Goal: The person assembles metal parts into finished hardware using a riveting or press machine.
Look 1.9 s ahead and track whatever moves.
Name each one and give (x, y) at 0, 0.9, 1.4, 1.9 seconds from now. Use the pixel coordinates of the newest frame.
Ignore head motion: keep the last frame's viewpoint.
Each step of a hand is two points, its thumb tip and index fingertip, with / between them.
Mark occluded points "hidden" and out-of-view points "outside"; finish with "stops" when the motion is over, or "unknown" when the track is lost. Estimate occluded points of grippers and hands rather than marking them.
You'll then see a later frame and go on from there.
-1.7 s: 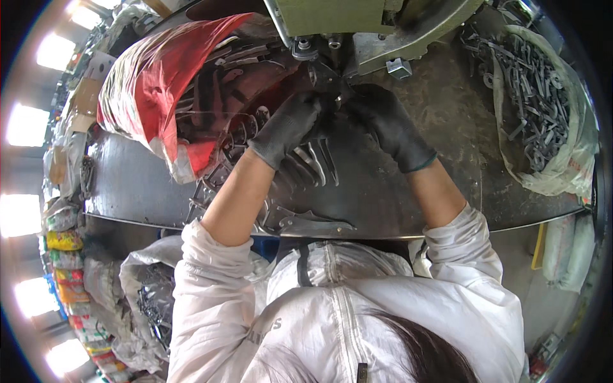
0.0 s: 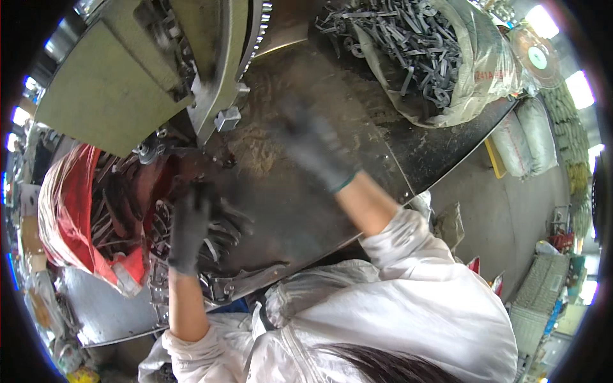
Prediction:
bunch of grey metal brackets: hidden (417, 64) (383, 74) (275, 97)
left hand: (217, 200)/(209, 181) (188, 204)/(187, 174) (185, 183)/(182, 172) (187, 178)/(190, 165)
right hand: (275, 126)/(285, 108) (413, 71)/(416, 66) (380, 117)/(385, 101) (310, 87)/(303, 92)

